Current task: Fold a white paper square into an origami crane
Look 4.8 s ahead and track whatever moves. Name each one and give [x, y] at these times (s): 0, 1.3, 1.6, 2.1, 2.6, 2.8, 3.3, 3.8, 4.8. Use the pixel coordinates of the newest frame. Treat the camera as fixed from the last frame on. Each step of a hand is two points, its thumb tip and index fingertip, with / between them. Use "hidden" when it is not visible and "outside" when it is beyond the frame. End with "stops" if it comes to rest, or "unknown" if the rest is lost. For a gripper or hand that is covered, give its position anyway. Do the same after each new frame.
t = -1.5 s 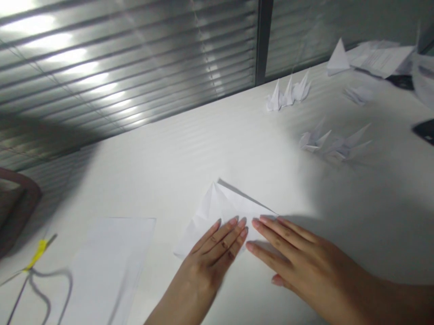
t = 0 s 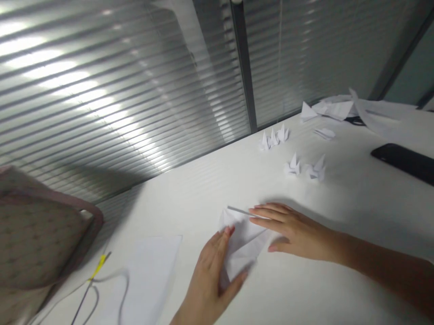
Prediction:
creased white origami paper: [243, 240] [255, 253] [257, 245] [255, 246] [255, 249] [254, 253] [246, 262] [254, 277] [263, 270]
left hand: [238, 270]/[230, 232] [243, 282]/[230, 230] [231, 261]/[242, 241] [243, 283]/[248, 249] [246, 272]/[253, 247] [240, 267]/[251, 248] [227, 288]/[237, 265] [224, 279]/[241, 263] [228, 270]/[218, 227]
right hand: [269, 244]/[251, 222] [275, 259]/[253, 223] [277, 246]/[262, 227] [280, 248]/[256, 225] [272, 256]/[248, 235] [268, 261]/[246, 239] [270, 248]/[253, 215] [281, 258]/[254, 231] [286, 256]/[265, 239]

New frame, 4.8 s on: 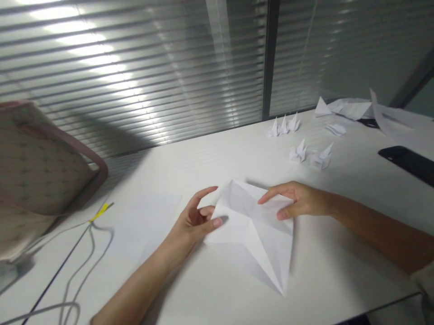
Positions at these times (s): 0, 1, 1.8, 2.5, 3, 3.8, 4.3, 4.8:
creased white origami paper: [252, 227] [241, 200] [253, 201] [252, 207] [252, 211] [263, 219] stops
left hand: [220, 221]/[216, 187] [214, 206]/[210, 209] [225, 210]/[218, 215] [232, 219]/[234, 218] [231, 217]/[231, 223] [242, 235]/[248, 228] [240, 232]/[248, 230] [241, 236]/[248, 233]
right hand: [276, 220]/[259, 205] [263, 213]/[270, 185] [261, 211]/[253, 200] [263, 200]/[249, 197] [267, 205]/[254, 205] [271, 228]/[258, 217] [266, 228]/[256, 219] [265, 229]/[255, 223]

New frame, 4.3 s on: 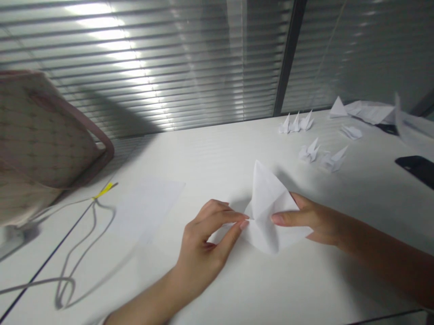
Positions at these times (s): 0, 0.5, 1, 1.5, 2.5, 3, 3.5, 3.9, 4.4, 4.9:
creased white origami paper: [267, 211] [267, 213] [263, 214] [265, 209] [266, 204] [270, 207] [270, 247] [267, 244] [271, 237] [281, 251]
left hand: [243, 224]/[252, 223] [244, 228]/[253, 226] [240, 228]/[250, 220] [255, 234]/[251, 214] [236, 221]/[248, 206] [242, 230]/[251, 205] [242, 231]/[260, 217] [248, 234]/[266, 230] [261, 229]/[262, 245] [266, 232]/[257, 257]
right hand: [271, 223]/[260, 213] [270, 224]/[259, 217] [262, 222]/[250, 208] [263, 218]/[253, 205] [263, 221]/[252, 204] [268, 212]/[259, 196] [272, 243]/[261, 218] [263, 228]/[264, 229] [263, 217]/[264, 217] [261, 222]/[258, 223]

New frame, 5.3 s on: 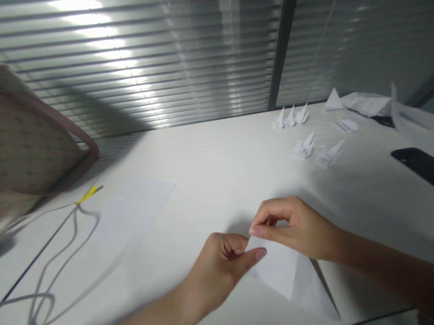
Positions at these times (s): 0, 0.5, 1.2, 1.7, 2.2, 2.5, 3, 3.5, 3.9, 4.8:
creased white origami paper: [288, 273] [269, 246] [264, 253] [251, 234] [249, 231] [255, 239] [261, 255] [263, 249] [259, 224] [255, 227]
left hand: [268, 248]/[254, 278] [254, 234]/[249, 252] [250, 235]/[249, 242] [235, 219]/[236, 237] [232, 217]/[234, 234] [239, 226]/[244, 237] [248, 229]/[255, 233] [251, 232]/[253, 235] [232, 224]/[237, 226] [231, 235]/[242, 229]
right hand: [251, 231]/[253, 234] [257, 229]/[271, 239] [257, 230]/[244, 223] [274, 232]/[250, 198] [279, 241]/[252, 204] [283, 213]/[256, 208] [261, 220]/[251, 211] [263, 234]/[253, 223] [262, 240]/[241, 224] [254, 233]/[246, 229]

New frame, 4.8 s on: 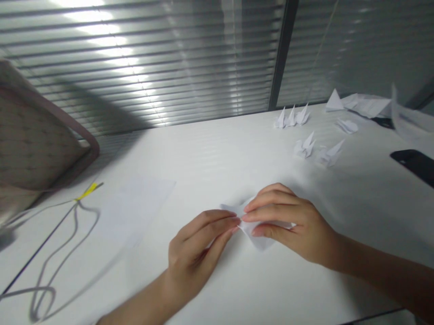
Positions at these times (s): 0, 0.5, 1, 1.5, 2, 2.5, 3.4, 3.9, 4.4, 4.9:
creased white origami paper: [254, 224] [260, 236] [262, 245] [260, 245] [271, 265] [265, 254] [264, 249] [244, 215] [249, 216] [245, 203]
left hand: [230, 232]/[242, 226] [236, 241]/[249, 235] [237, 245]/[249, 241] [237, 248]/[251, 246] [242, 245]/[253, 245] [244, 240]/[255, 233] [234, 228]/[242, 228] [229, 216]/[229, 218] [242, 216]/[250, 236] [230, 205]/[242, 223]
right hand: [253, 230]/[245, 225] [251, 236]/[254, 240] [255, 240]/[251, 244] [255, 246]/[252, 249] [257, 243]/[257, 246] [256, 229]/[257, 233] [256, 234]/[251, 229] [253, 214]/[251, 211] [256, 216]/[242, 212] [258, 225]/[235, 222]

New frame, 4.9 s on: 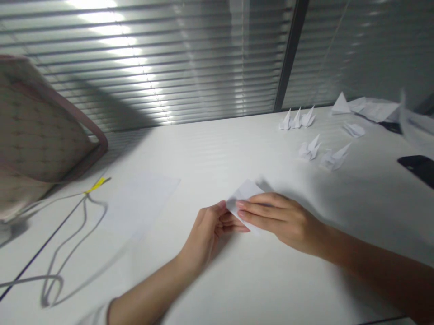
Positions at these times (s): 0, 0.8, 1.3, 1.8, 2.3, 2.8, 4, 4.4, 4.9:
creased white origami paper: [249, 202] [242, 204] [249, 213] [249, 213] [245, 214] [244, 215] [245, 209] stops
left hand: [233, 204]/[245, 221] [234, 193]/[237, 203] [242, 201]/[241, 196] [244, 250]/[256, 218] [233, 265]/[250, 226] [217, 225]/[233, 207] [216, 228]/[232, 201] [221, 228]/[231, 193] [227, 233]/[229, 192]
right hand: [261, 224]/[238, 220] [251, 206]/[260, 209] [254, 210]/[244, 189] [254, 222]/[245, 195] unknown

